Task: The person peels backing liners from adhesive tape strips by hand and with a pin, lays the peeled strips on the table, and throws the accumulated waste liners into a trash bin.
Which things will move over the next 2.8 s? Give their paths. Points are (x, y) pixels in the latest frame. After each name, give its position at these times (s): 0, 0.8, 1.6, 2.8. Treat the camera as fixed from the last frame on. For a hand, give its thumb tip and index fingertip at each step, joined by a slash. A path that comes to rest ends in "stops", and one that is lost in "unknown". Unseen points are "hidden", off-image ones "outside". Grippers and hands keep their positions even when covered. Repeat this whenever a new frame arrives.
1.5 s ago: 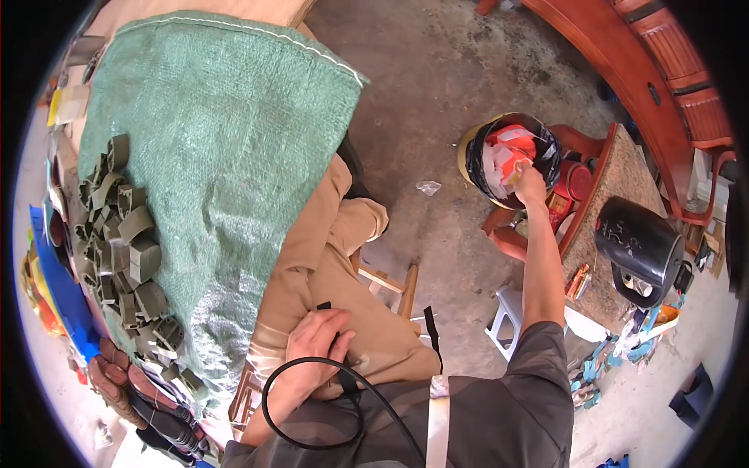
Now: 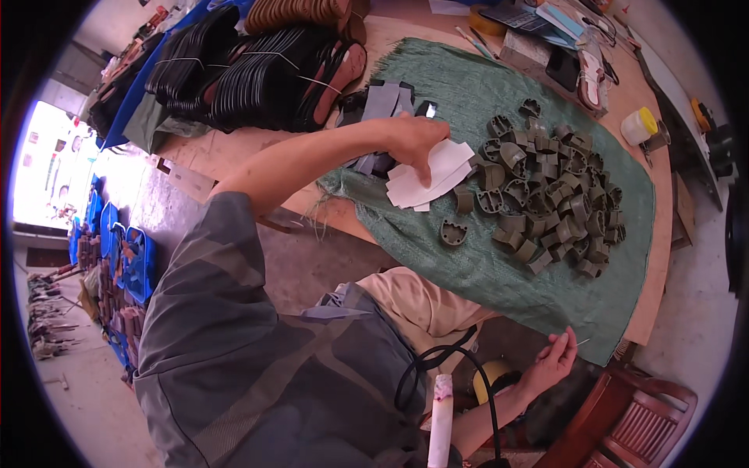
bunch of white tape strips: (433, 173) (431, 172) (407, 159) (602, 296)
left hand: (425, 182)/(443, 142) (424, 190)/(430, 147) (405, 180)/(401, 159) (634, 155)/(630, 142)
right hand: (566, 337)/(569, 329) (564, 336)/(564, 328) (556, 343)/(556, 336) (522, 383)/(520, 380)

